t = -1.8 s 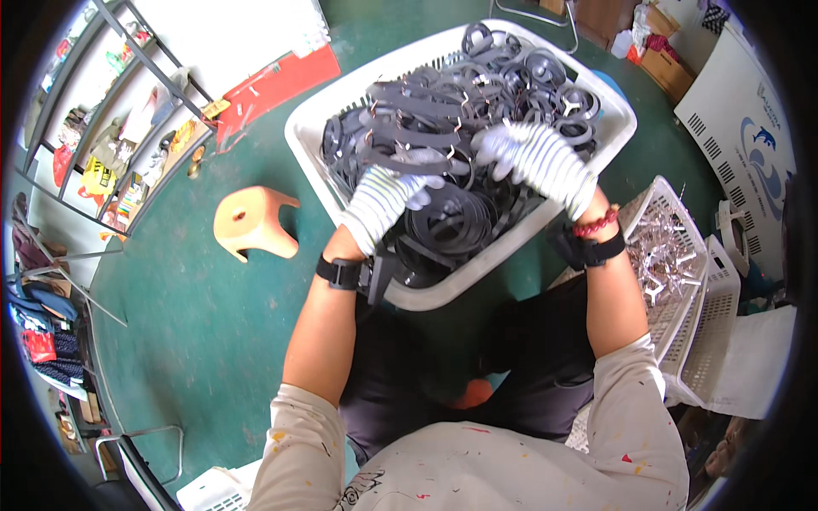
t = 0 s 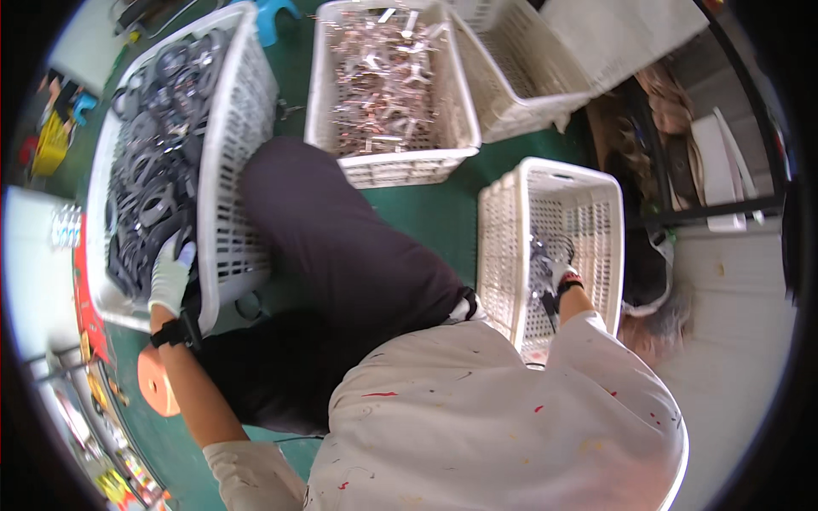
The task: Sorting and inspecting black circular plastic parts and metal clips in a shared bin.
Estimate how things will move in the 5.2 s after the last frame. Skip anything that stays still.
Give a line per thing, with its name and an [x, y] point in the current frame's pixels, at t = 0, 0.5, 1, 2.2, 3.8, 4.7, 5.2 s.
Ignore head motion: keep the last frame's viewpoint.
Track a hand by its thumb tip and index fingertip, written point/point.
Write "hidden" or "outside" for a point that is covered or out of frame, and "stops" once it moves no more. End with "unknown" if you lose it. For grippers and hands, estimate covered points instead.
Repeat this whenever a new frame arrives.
wavy copper wire rack: [289, 110] [289, 110] hidden [122, 213] [156, 203] [140, 213] [120, 217]
black plastic ring: hidden hidden hidden hidden [106, 188] [109, 205] [99, 232]
left hand: [190, 245]/[184, 230] [151, 211]/[142, 214] [156, 229]/[136, 211] [154, 222]/[120, 211] [154, 240]/[148, 228] [143, 255]/[145, 241] [139, 244]/[139, 239]
right hand: [545, 273]/[546, 263] [534, 123]/[532, 117] [337, 81]/[334, 74] [121, 158]/[120, 158] [110, 154]/[116, 160] [126, 204]/[125, 200] [114, 237]/[91, 224]

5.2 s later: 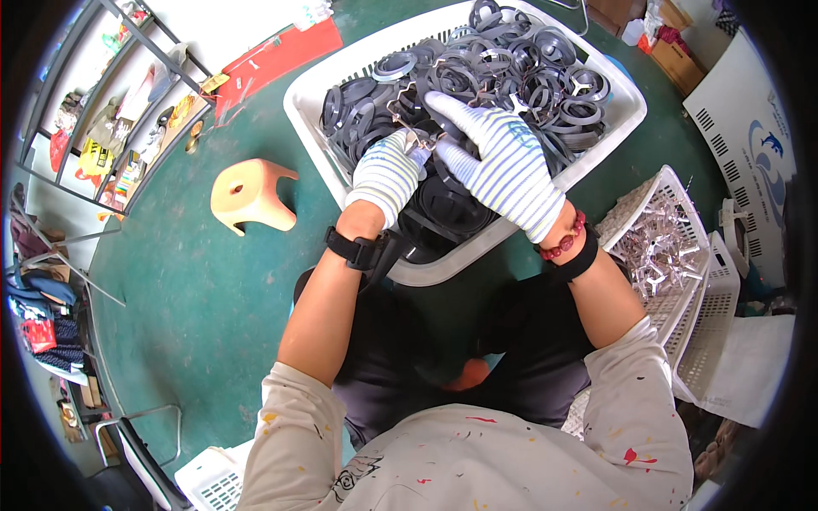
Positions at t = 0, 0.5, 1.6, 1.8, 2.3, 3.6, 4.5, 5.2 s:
wavy copper wire rack: [428, 112] [431, 103] [425, 108] [425, 109] [415, 91] [379, 86] [461, 123] [432, 111]
black plastic ring: [441, 118] [428, 80] [420, 93] [423, 96] [415, 94] [381, 108] [436, 143] [424, 135]
black plastic ring: hidden hidden hidden hidden hidden [458, 144] [472, 111] [442, 105]
left hand: [415, 151]/[415, 144] [453, 163]/[471, 168] [460, 159]/[468, 170] [468, 159]/[480, 167] [440, 136]/[454, 151] [419, 125]/[428, 114] [424, 158]/[425, 148] [411, 154]/[403, 156]
right hand: [449, 144]/[440, 100] [446, 149]/[462, 53] [448, 153]/[463, 47] [444, 155]/[455, 65] [459, 131]/[482, 51] [475, 126]/[476, 112] [508, 98]/[489, 102] [453, 137]/[449, 85]

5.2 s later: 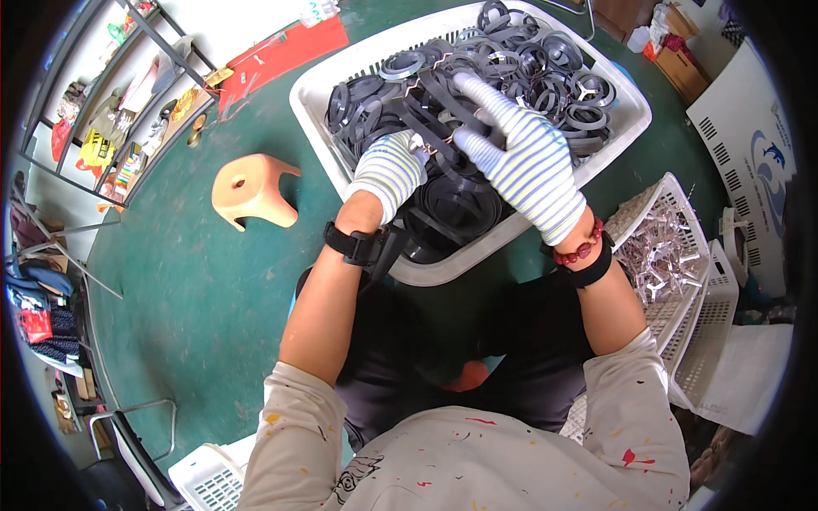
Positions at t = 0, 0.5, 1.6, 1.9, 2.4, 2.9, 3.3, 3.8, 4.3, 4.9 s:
wavy copper wire rack: [441, 110] [431, 97] [358, 93] [421, 106] [468, 126] [459, 123] [436, 119] [433, 106] [445, 100] [454, 110]
black plastic ring: [432, 134] [428, 123] [361, 110] [411, 129] [440, 139] [434, 137] [418, 141] [433, 141] [441, 134] [443, 146]
black plastic ring: [455, 103] [439, 70] [358, 78] [422, 100] [472, 134] [465, 127] [440, 121] [434, 111] [447, 101] [453, 115]
black plastic ring: hidden hidden [454, 145] [502, 104] [500, 111] [496, 108] [461, 98] [433, 77] [456, 68] [468, 74]
left hand: [419, 152]/[410, 154] [452, 142]/[460, 146] [394, 114]/[405, 114] [412, 132]/[404, 123] [417, 149]/[418, 118] [400, 147]/[408, 121] [409, 149]/[406, 134] [464, 152]/[467, 124] [468, 167]/[488, 158] [471, 184]/[496, 173]
right hand: [464, 136]/[462, 84] [488, 115]/[492, 53] [459, 175]/[467, 166] [516, 95]/[504, 94] [515, 94]/[501, 101] [522, 85]/[497, 110] [528, 86]/[506, 80] [442, 182]/[438, 168] [506, 97]/[497, 64] [529, 103]/[520, 78]

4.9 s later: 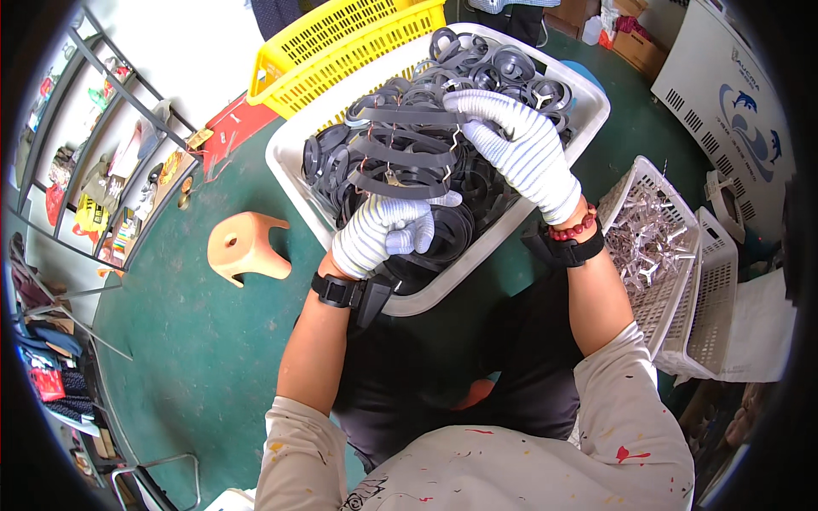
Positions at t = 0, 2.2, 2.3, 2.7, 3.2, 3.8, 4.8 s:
wavy copper wire rack: [406, 151] [617, 455] [628, 465] [613, 456] hidden hidden hidden
left hand: [430, 216]/[454, 201] [404, 165]/[412, 147] [399, 161]/[408, 145] [392, 170]/[400, 155] [416, 189]/[423, 174] [413, 189]/[420, 174] [410, 201]/[418, 186]
right hand: [468, 131]/[456, 109] [599, 462]/[600, 460] [598, 457]/[600, 455] [644, 451]/[643, 453] [600, 294]/[608, 278] [621, 267]/[623, 267] [633, 238]/[647, 220]

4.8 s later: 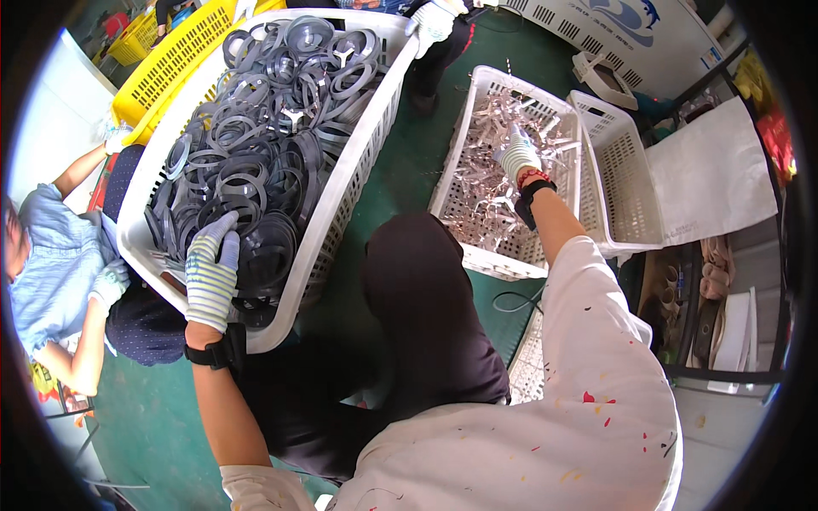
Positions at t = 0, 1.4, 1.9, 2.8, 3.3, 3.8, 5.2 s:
wavy copper wire rack: [509, 133] outside hidden hidden hidden hidden hidden
wavy copper wire rack: hidden hidden hidden [554, 154] [570, 105] [526, 51] [209, 163]
left hand: [233, 230]/[236, 211] [250, 233]/[249, 216] [247, 235]/[246, 220] [265, 243]/[270, 228] [266, 240]/[271, 225] [268, 239]/[269, 226] [237, 210]/[227, 172]
right hand: [506, 153]/[517, 128] outside/[399, 12] [306, 43]/[306, 45] [554, 154]/[547, 158] [572, 112]/[561, 111] [533, 45]/[515, 42] [213, 184]/[222, 204]

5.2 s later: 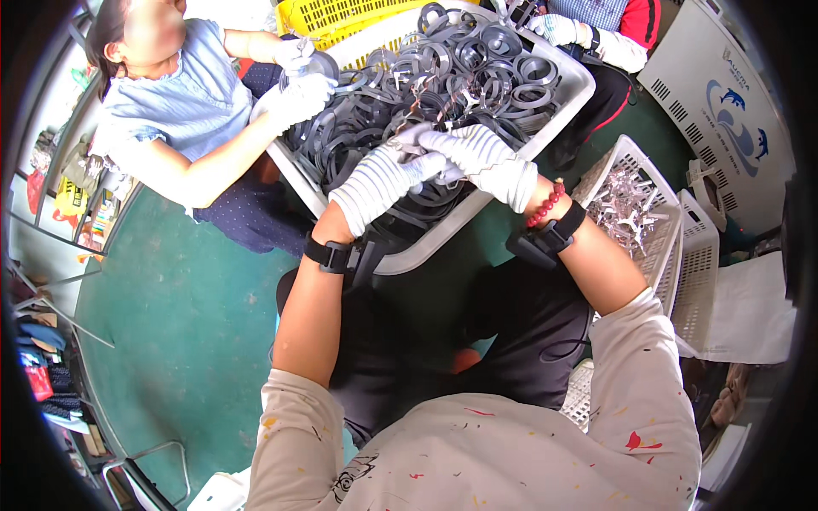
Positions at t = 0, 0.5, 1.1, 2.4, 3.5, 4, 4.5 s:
wavy copper wire rack: [428, 112] [384, 97] [394, 112] [409, 103] [411, 95] [449, 125] [426, 110]
black plastic ring: hidden hidden hidden hidden [469, 99] [459, 104] [449, 95]
left hand: [443, 165]/[433, 127] [392, 131]/[385, 103] [397, 140]/[395, 115] [401, 130]/[397, 104] [384, 126]/[380, 91] [407, 153]/[431, 130] [385, 139]/[411, 110]
right hand: [428, 132]/[419, 152] [445, 154]/[452, 149] [450, 124]/[459, 125] [450, 134]/[456, 135] [502, 77]/[485, 82] [485, 81]/[470, 85] [470, 133]/[453, 108]

